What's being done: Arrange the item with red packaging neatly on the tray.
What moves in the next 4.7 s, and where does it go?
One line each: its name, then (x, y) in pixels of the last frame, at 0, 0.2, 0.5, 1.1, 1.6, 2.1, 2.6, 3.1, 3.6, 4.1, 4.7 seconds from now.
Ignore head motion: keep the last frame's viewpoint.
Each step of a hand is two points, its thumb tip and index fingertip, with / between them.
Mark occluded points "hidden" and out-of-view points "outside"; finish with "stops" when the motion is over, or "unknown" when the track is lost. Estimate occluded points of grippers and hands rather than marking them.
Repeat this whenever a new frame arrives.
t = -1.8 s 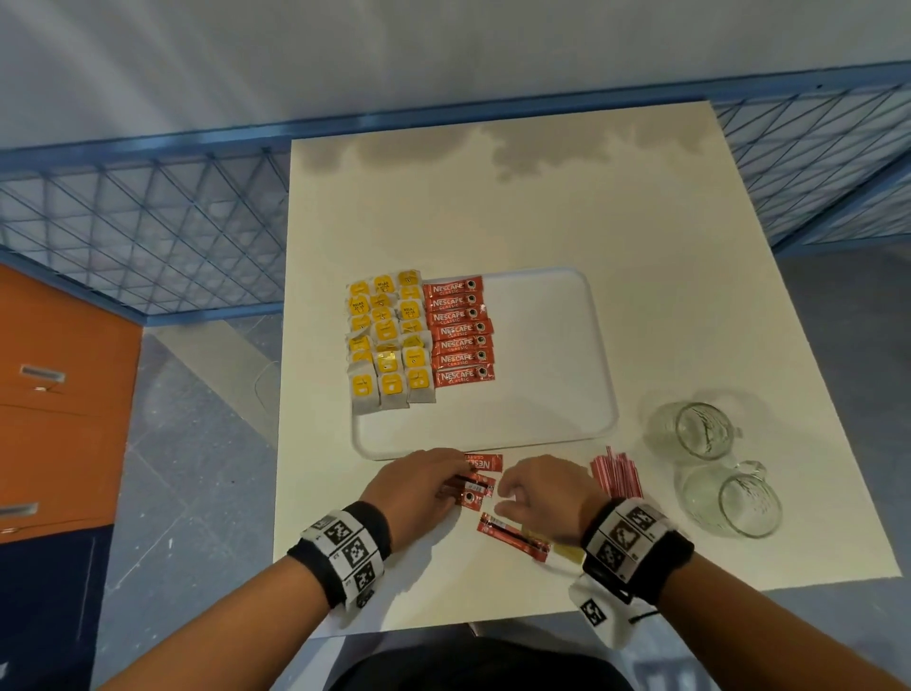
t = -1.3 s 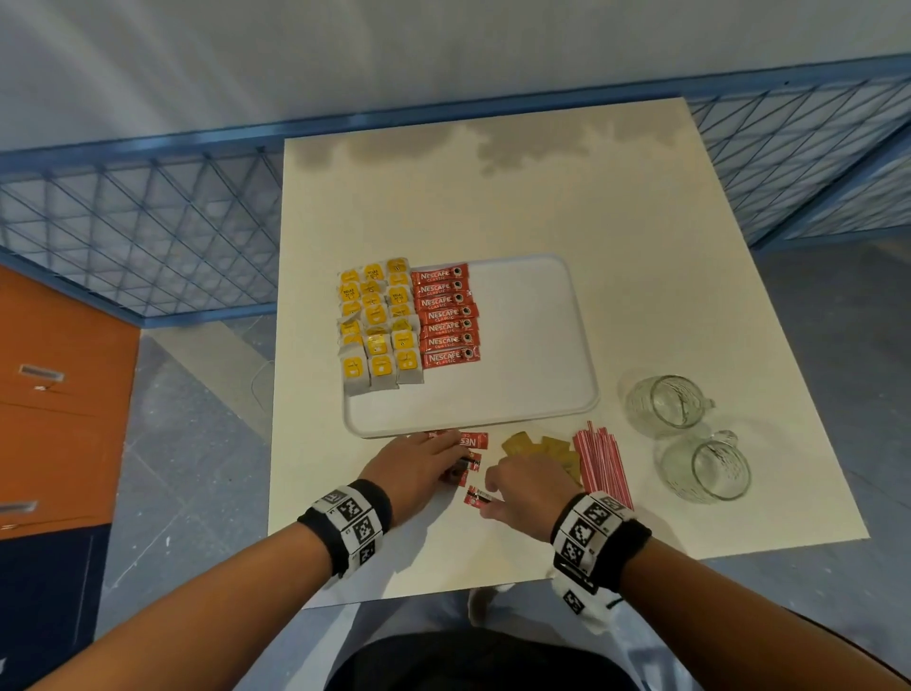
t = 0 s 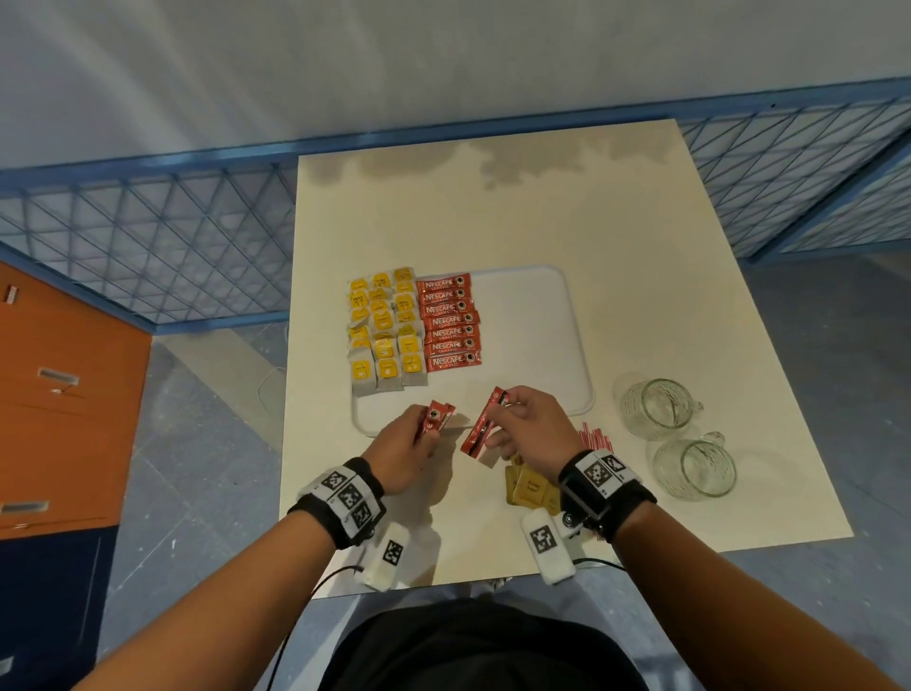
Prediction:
bunch of red Nescafe sachets: (434, 419) (429, 402) (412, 378) (402, 351) (416, 367) (397, 365) (390, 379) (405, 387) (413, 382) (418, 383) (397, 364)
red Nescafe sachet: (484, 422) (477, 408) (462, 382) (446, 376) (437, 403) (451, 375) (452, 368) (449, 367) stops
red Nescafe sachet: hidden hidden hidden hidden hidden hidden hidden hidden (437, 380) (441, 399) (431, 377)
left hand: (437, 429)/(436, 427) (434, 414)/(436, 421) (440, 374)/(435, 401) (430, 356)/(432, 366) (447, 384)/(439, 387) (421, 376)/(419, 381) (413, 386)/(411, 397) (416, 401)/(425, 388) (438, 392)/(438, 400) (445, 397)/(443, 400) (430, 367)/(427, 374)
right hand: (491, 406)/(491, 411) (484, 395)/(486, 398) (467, 396)/(472, 391) (474, 401)/(451, 386) (458, 377)/(454, 377) (480, 369)/(481, 388) (477, 362)/(479, 382) (468, 356)/(476, 367) (446, 367)/(448, 382) (449, 382)/(453, 393) (435, 401)/(441, 414)

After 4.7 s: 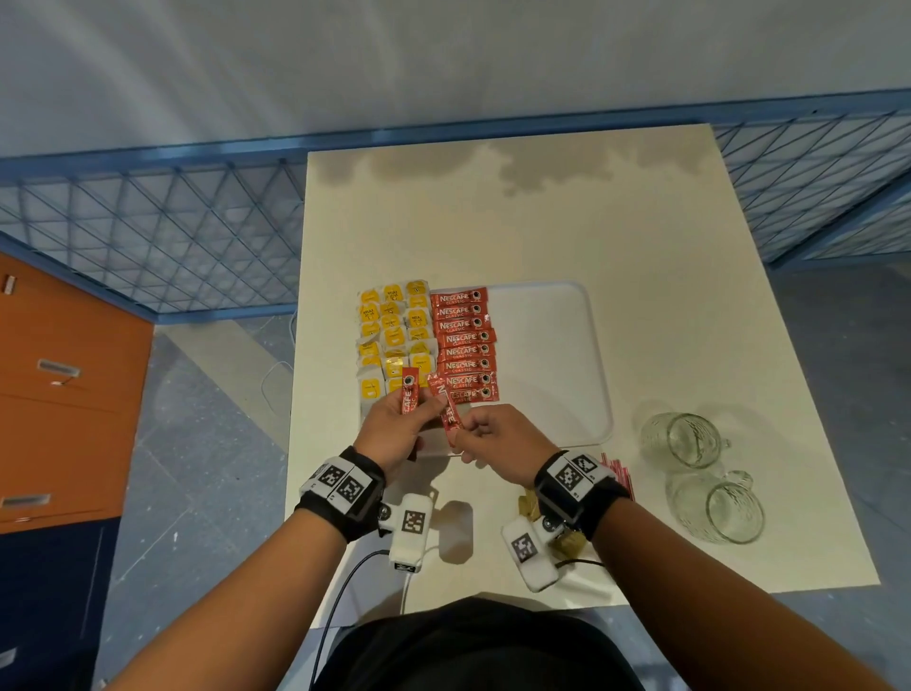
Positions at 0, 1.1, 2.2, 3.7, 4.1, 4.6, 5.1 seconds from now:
bunch of red Nescafe sachets: (410, 392) (399, 407) (438, 432) hidden hidden hidden hidden
red Nescafe sachet: (446, 405) (467, 410) hidden (469, 407) stops
red Nescafe sachet: hidden hidden hidden (425, 408) (458, 421) (470, 424) (469, 422)
left hand: (445, 396)/(441, 402) (423, 412)/(425, 419) (454, 431)/(460, 433) (435, 413)/(423, 436) (458, 432)/(469, 440) (444, 411)/(447, 427) (443, 428)/(449, 419)
right hand: (449, 432)/(455, 444) (493, 398)/(501, 423) (466, 409)/(468, 409) (487, 410)/(501, 417) (470, 408)/(462, 401) (502, 408)/(491, 400) (496, 409)/(491, 401)

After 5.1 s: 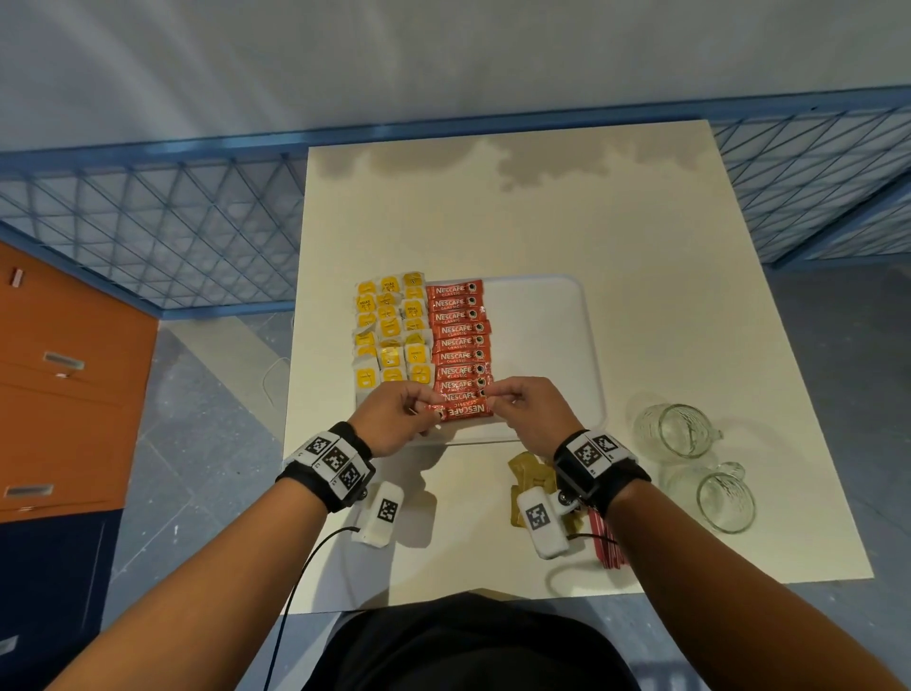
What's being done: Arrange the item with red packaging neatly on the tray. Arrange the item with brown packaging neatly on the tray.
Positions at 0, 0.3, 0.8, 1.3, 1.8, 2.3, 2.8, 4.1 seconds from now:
red Nescafe sachet: (461, 409) (453, 434) (431, 393) (462, 422) stops
bunch of brown sugar packets: (539, 487) (539, 487) (539, 487) (539, 487) (539, 487) (539, 487) (562, 493) (563, 472)
left hand: (436, 416)/(441, 407) (459, 436)/(442, 439) (438, 400)/(436, 395) (438, 426)/(440, 433) (433, 425)/(427, 427) (455, 419)/(446, 419) (538, 496)/(533, 462) (541, 478)/(531, 472)
right hand: (489, 397)/(484, 390) (465, 398)/(460, 390) (461, 407)/(462, 418) (486, 412)/(497, 431) (484, 416)/(496, 426) (503, 399)/(516, 413) (559, 482)/(554, 445) (567, 472)/(565, 472)

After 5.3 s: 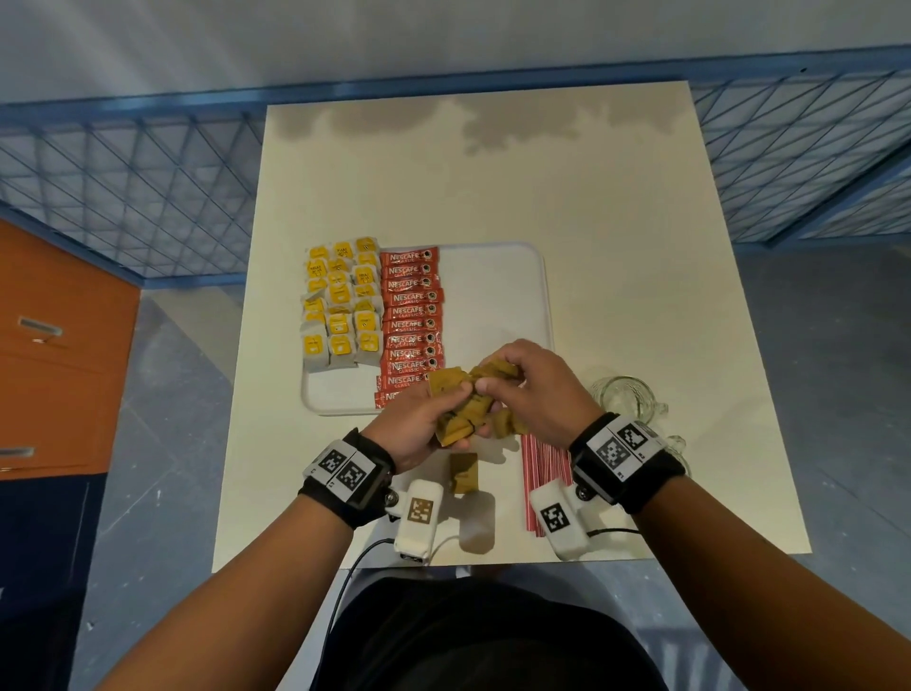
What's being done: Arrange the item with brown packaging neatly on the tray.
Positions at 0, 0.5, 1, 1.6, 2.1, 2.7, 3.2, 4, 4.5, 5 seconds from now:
bunch of brown sugar packets: (463, 400) (447, 371) (416, 327) (393, 300) (393, 302) (403, 307) (400, 318) (407, 319) (407, 329) (401, 327)
brown sugar packet: hidden hidden (446, 318) (456, 259) (450, 264) stops
brown sugar packet: hidden hidden hidden hidden hidden (419, 285) (471, 264) (468, 257) stops
brown sugar packet: hidden hidden hidden hidden hidden hidden hidden hidden (424, 308) (456, 280)
left hand: (472, 382)/(493, 389) (457, 357)/(468, 358) (430, 318)/(436, 317) (399, 287)/(401, 293) (398, 294)/(399, 295) (416, 300)/(419, 301) (408, 301)/(413, 302) (413, 319)/(410, 308) (426, 324)/(431, 313) (409, 332)/(419, 306)
right hand: (482, 382)/(485, 378) (477, 347)/(472, 339) (446, 324)/(448, 329) (473, 257)/(475, 273) (456, 260)/(461, 270) (431, 283)/(429, 303) (479, 258)/(480, 276) (455, 261)/(456, 276) (433, 320)/(428, 322) (466, 275)/(466, 273)

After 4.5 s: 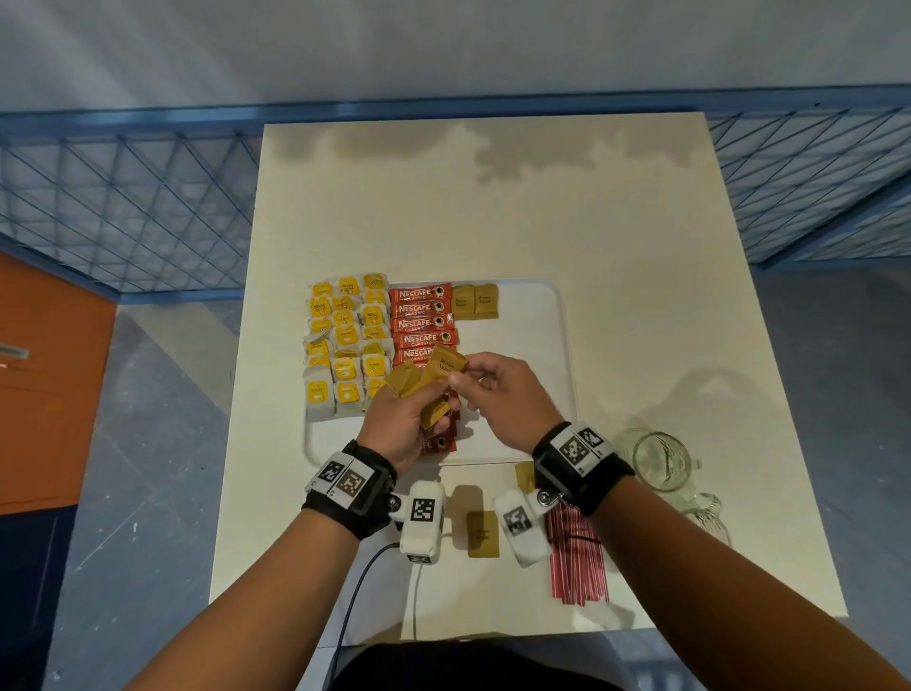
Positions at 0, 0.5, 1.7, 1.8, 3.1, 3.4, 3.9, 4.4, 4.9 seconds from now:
bunch of brown sugar packets: (426, 382) (416, 377) (406, 372) (409, 372) (415, 375) (411, 375) (400, 382) (400, 404) (415, 397)
brown sugar packet: (447, 363) (475, 325) (464, 329) stops
brown sugar packet: hidden hidden hidden hidden (434, 367) (438, 369) (442, 373) (473, 360) (468, 361)
left hand: (447, 378)/(454, 368) (427, 385)/(437, 355) (423, 379)/(424, 351) (422, 376)/(426, 352) (427, 375)/(434, 378) (429, 376)/(428, 375) (430, 380)/(434, 379) (398, 373)/(426, 384) (410, 384)/(429, 396)
right hand: (455, 373)/(449, 375) (485, 318)/(483, 314) (470, 311)/(463, 291) (465, 314)/(461, 294) (495, 328)/(510, 354) (496, 323)/(502, 340) (452, 372)/(450, 384) (486, 356)/(492, 382) (475, 357)/(491, 376)

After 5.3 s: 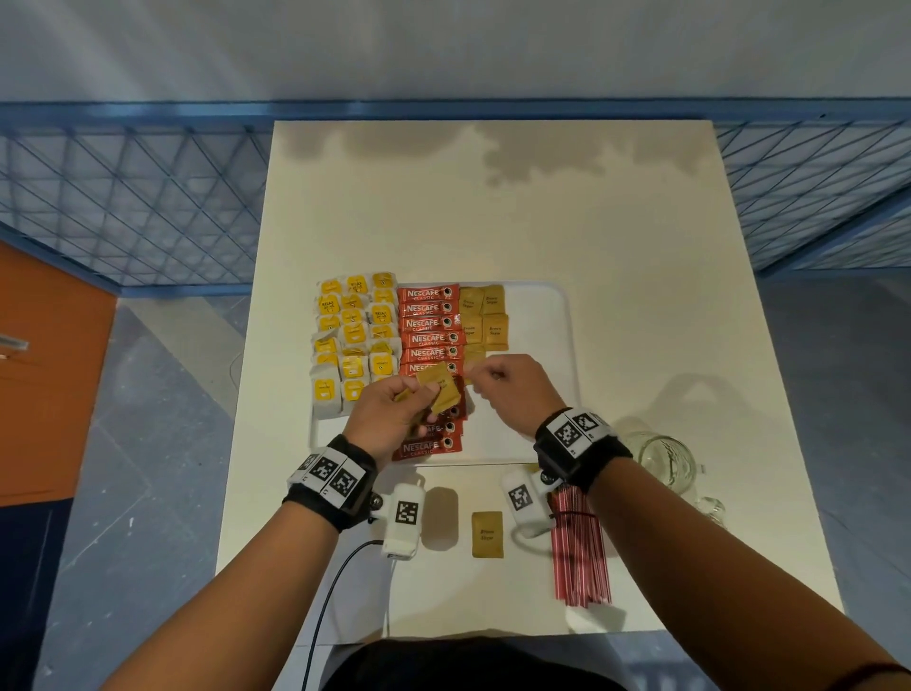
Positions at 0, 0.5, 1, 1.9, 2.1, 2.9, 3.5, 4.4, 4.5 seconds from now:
bunch of brown sugar packets: (436, 389) (447, 393) (434, 421) (452, 428) (449, 430) (440, 414) hidden hidden hidden
brown sugar packet: hidden (459, 389) (497, 360) stops
brown sugar packet: hidden hidden hidden (461, 417) (464, 415) (476, 396) stops
brown sugar packet: hidden hidden hidden hidden hidden hidden (464, 419) (490, 407) (502, 396)
left hand: (434, 385)/(430, 398) (443, 394)/(449, 402) (444, 424)/(457, 393) (468, 437)/(473, 404) (462, 439)/(474, 416) (439, 419)/(448, 429) (456, 433)/(463, 437) (455, 427)/(458, 410) (460, 440)/(466, 428)
right hand: (470, 364)/(475, 392) (474, 386)/(467, 395) (514, 362)/(517, 382) (473, 417)/(469, 414) (478, 413)/(473, 417) (477, 391)/(486, 403) (474, 411)/(469, 395) (502, 405)/(497, 410) (514, 393)/(509, 406)

